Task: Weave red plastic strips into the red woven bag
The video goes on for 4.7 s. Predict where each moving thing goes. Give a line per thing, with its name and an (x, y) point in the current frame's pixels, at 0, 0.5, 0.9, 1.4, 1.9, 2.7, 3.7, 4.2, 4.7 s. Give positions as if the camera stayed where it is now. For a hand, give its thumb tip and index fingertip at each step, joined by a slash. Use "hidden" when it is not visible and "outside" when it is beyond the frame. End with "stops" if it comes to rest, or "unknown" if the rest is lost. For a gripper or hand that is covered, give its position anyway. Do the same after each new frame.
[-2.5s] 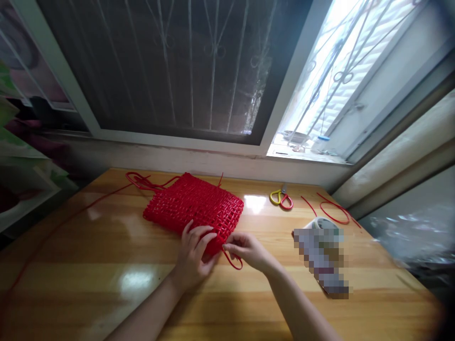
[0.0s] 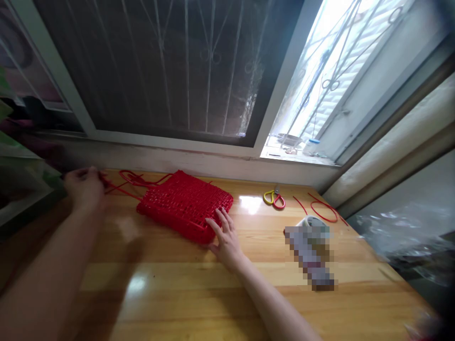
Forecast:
red woven bag: (186, 205) (186, 205) (186, 204) (189, 198) (192, 200) (188, 209) (196, 201) (182, 236) (179, 232)
red plastic weaving strip: (117, 188) (238, 202) stops
left hand: (92, 165)/(92, 170) (56, 166)/(86, 173) (213, 247)/(213, 216) (201, 222)/(200, 188) (216, 234)/(220, 193) (191, 203)/(201, 209) unknown
right hand: (213, 242)/(207, 220) (211, 241)/(209, 218) (210, 242)/(228, 214) (210, 240)/(214, 223) (211, 238)/(210, 240) (197, 256)/(196, 258) (241, 219)/(230, 212) (217, 305)/(213, 306) (203, 256)/(210, 266)

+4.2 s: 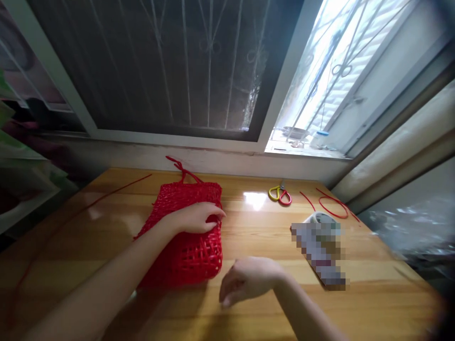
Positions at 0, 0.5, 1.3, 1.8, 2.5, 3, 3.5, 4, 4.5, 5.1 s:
left hand: (216, 222)/(230, 219) (214, 230)/(224, 222) (205, 247)/(212, 237) (203, 248)/(212, 242) (204, 253)/(214, 253) (205, 257)/(215, 253) (206, 262)/(214, 252) (211, 268)/(214, 252) (213, 268)/(215, 254) (214, 259)/(213, 260)
right hand: (222, 306)/(218, 306) (207, 255)/(214, 265) (220, 245)/(215, 240) (226, 260)/(216, 259) (226, 260)/(216, 263) (223, 269)/(216, 259) (222, 254)/(225, 256) (222, 263)/(214, 263) (220, 251)/(221, 266) (222, 252)/(223, 266)

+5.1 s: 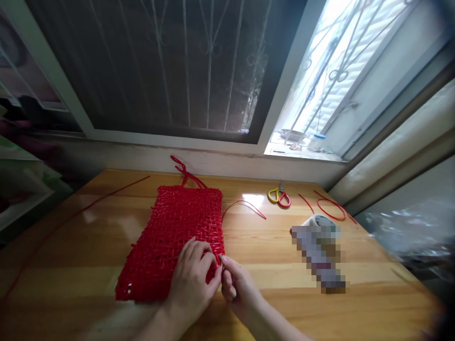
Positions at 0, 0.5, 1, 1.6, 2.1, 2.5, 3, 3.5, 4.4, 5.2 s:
left hand: (215, 264)/(215, 265) (215, 280)/(220, 287) (217, 286)/(229, 277) (218, 290)/(231, 282) (216, 281)/(230, 269) (218, 278)/(222, 256) (218, 248)/(218, 252) (219, 231)/(217, 231) (219, 267)/(220, 237) (213, 267)/(215, 249)
right hand: (223, 257)/(224, 270) (221, 258)/(223, 270) (221, 259)/(223, 268) (223, 260)/(228, 272) (224, 259)/(226, 272) (222, 260)/(220, 263) (222, 259)/(220, 262) (222, 254)/(217, 261) (220, 234)/(224, 240) (226, 247)/(213, 245)

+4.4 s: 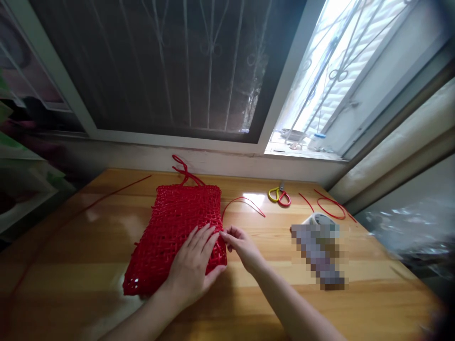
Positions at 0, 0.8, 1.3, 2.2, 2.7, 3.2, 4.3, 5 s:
red woven bag: (181, 235) (179, 237) (179, 238) (179, 237) (178, 238) (174, 236) (182, 228) (221, 228)
left hand: (220, 263)/(221, 235) (214, 264)/(216, 246) (215, 264)/(216, 245) (214, 263)/(216, 246) (216, 267)/(224, 253) (208, 262)/(215, 244) (214, 260)/(210, 234) (190, 245)/(175, 230)
right hand: (221, 232)/(225, 237) (227, 244)/(214, 242) (226, 244)/(216, 239) (222, 240)/(218, 239) (225, 224)/(223, 224) unknown

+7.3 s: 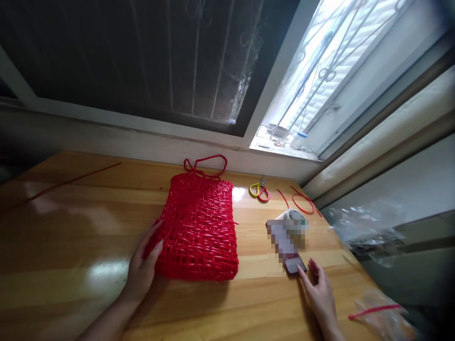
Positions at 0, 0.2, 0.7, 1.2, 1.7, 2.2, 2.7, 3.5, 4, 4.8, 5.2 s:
red woven bag: (198, 228) (197, 231) (200, 245) (201, 249) (202, 251) (202, 251) (203, 250) (202, 251) (203, 252) (205, 251) (208, 242)
red plastic weaving strip: (201, 192) (201, 192) (201, 192) (203, 212) (258, 216) (232, 212) (232, 212) (232, 212) (232, 212) (214, 209) (257, 221)
smartphone: (286, 247) (286, 247) (286, 247) (286, 247) (286, 247) (286, 247) (282, 242) (278, 236) (282, 243) (299, 272) (299, 272)
left hand: (162, 240)/(161, 223) (161, 244)/(161, 226) (170, 285)/(160, 263) (175, 287)/(164, 265) (176, 287)/(165, 264) (171, 287)/(159, 267) (171, 286)/(159, 267) (170, 286)/(160, 267) (170, 287)/(162, 265) (187, 301)/(169, 262) (195, 289)/(177, 253)

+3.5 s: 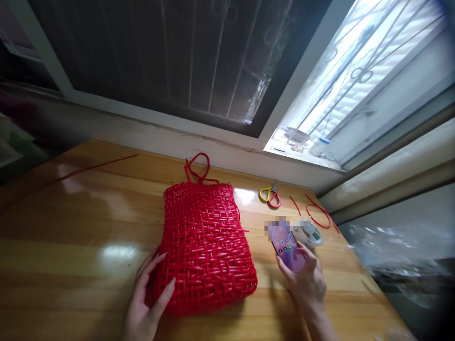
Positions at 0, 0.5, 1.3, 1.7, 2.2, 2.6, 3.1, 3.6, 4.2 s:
red woven bag: (204, 249) (204, 251) (207, 250) (211, 242) stops
red plastic weaving strip: (239, 214) (239, 214) (220, 209) (265, 227) outside outside (94, 338) (155, 336) (165, 330)
smartphone: (286, 246) (290, 256) (308, 292) stops
left hand: (169, 279)/(161, 258) (169, 280)/(164, 257) (183, 297)/(170, 255) (193, 287)/(179, 247) (167, 243)/(178, 236) (167, 234)/(169, 215) (180, 244)/(182, 246) (184, 271)/(187, 268) (176, 279)/(187, 261)
right hand: (280, 257)/(300, 247) (288, 263)/(300, 251) (218, 212)/(213, 209) (274, 213)/(274, 197) (183, 292)/(159, 294) (179, 303)/(159, 292) (170, 300)/(159, 299) (189, 314)/(166, 309) (193, 260)/(184, 257)

